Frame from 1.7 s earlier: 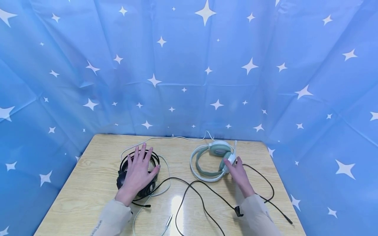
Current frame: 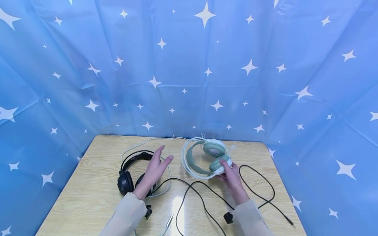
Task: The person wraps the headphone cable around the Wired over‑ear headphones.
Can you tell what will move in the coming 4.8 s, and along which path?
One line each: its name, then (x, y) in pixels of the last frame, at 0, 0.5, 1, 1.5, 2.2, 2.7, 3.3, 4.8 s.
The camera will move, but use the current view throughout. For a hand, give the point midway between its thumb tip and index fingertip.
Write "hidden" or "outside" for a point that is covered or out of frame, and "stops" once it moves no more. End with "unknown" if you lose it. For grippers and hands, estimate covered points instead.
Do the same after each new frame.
mint green wired over-ear headphones: (207, 158) (199, 158) (193, 158) (192, 158) (192, 158) (187, 156) (180, 164) (168, 160)
left hand: (172, 150) (181, 153) (182, 154) (178, 156) (180, 153) (171, 150) (167, 148) (152, 144)
right hand: (229, 161) (222, 162) (215, 162) (213, 163) (212, 165) (210, 173) (226, 159) (212, 173)

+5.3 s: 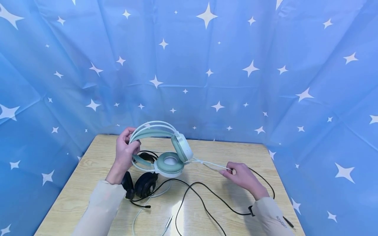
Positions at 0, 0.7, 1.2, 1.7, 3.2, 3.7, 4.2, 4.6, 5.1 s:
mint green wired over-ear headphones: (163, 149) (152, 143) (161, 146) (172, 150) (176, 166) (140, 129) (134, 139) (113, 149) (119, 150)
left hand: (144, 139) (132, 136) (145, 138) (159, 142) (163, 150) (118, 130) (109, 140) (88, 154) (93, 154)
right hand: (230, 174) (245, 169) (225, 176) (213, 180) (209, 157) (229, 171) (206, 165) (174, 162) (176, 155)

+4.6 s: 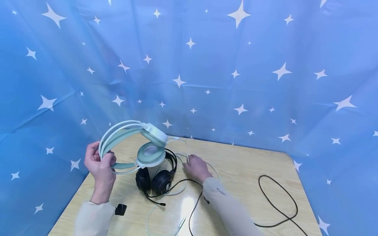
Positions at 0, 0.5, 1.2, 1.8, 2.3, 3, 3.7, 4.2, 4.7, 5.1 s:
mint green wired over-ear headphones: (136, 146) (141, 146) (159, 133) (175, 149) (176, 154) (171, 155) (173, 151) (174, 152) (181, 153) (182, 147)
left hand: (113, 148) (118, 149) (133, 139) (155, 146) (157, 150) (151, 153) (149, 151) (152, 150) (159, 148) (160, 144)
right hand: (191, 163) (194, 156) (253, 114) (258, 174) (262, 161) (242, 175) (300, 187) (285, 203) (262, 173) (250, 174)

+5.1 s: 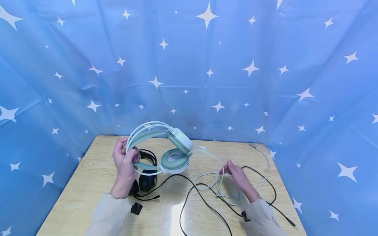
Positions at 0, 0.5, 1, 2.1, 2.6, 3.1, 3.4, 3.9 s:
mint green wired over-ear headphones: (162, 147) (164, 146) (159, 145) (167, 151) (173, 161) (178, 167) (180, 174) (176, 160)
left hand: (140, 146) (142, 146) (136, 145) (153, 146) (161, 152) (164, 155) (165, 157) (161, 151)
right hand: (230, 167) (234, 166) (228, 178) (219, 170) (210, 149) (204, 148) (206, 150) (208, 158)

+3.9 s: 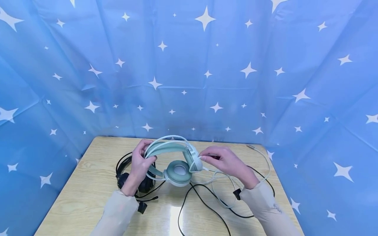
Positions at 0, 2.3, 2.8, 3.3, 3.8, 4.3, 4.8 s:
mint green wired over-ear headphones: (174, 160) (181, 150) (180, 158) (181, 162) (175, 157) (164, 142) (171, 148)
left hand: (160, 151) (153, 146) (160, 146) (162, 148) (161, 146) (147, 140) (157, 141)

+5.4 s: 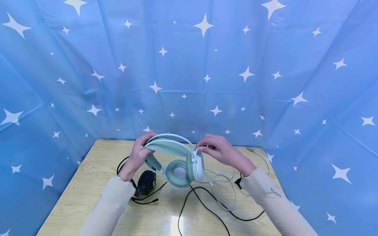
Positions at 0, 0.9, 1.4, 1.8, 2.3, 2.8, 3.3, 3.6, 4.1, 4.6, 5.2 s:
mint green wired over-ear headphones: (175, 160) (184, 164) (186, 141) (186, 136) (181, 137) (182, 138) (180, 143) (181, 147) (181, 160) (174, 151) (172, 162)
left hand: (163, 143) (158, 142) (160, 138) (160, 138) (158, 137) (162, 136) (166, 140) (167, 141) (168, 148) (164, 145) (164, 149)
right hand: (203, 150) (197, 156) (194, 159) (191, 162) (189, 169) (190, 170) (197, 167) (199, 165) (207, 162) (212, 170) (223, 151)

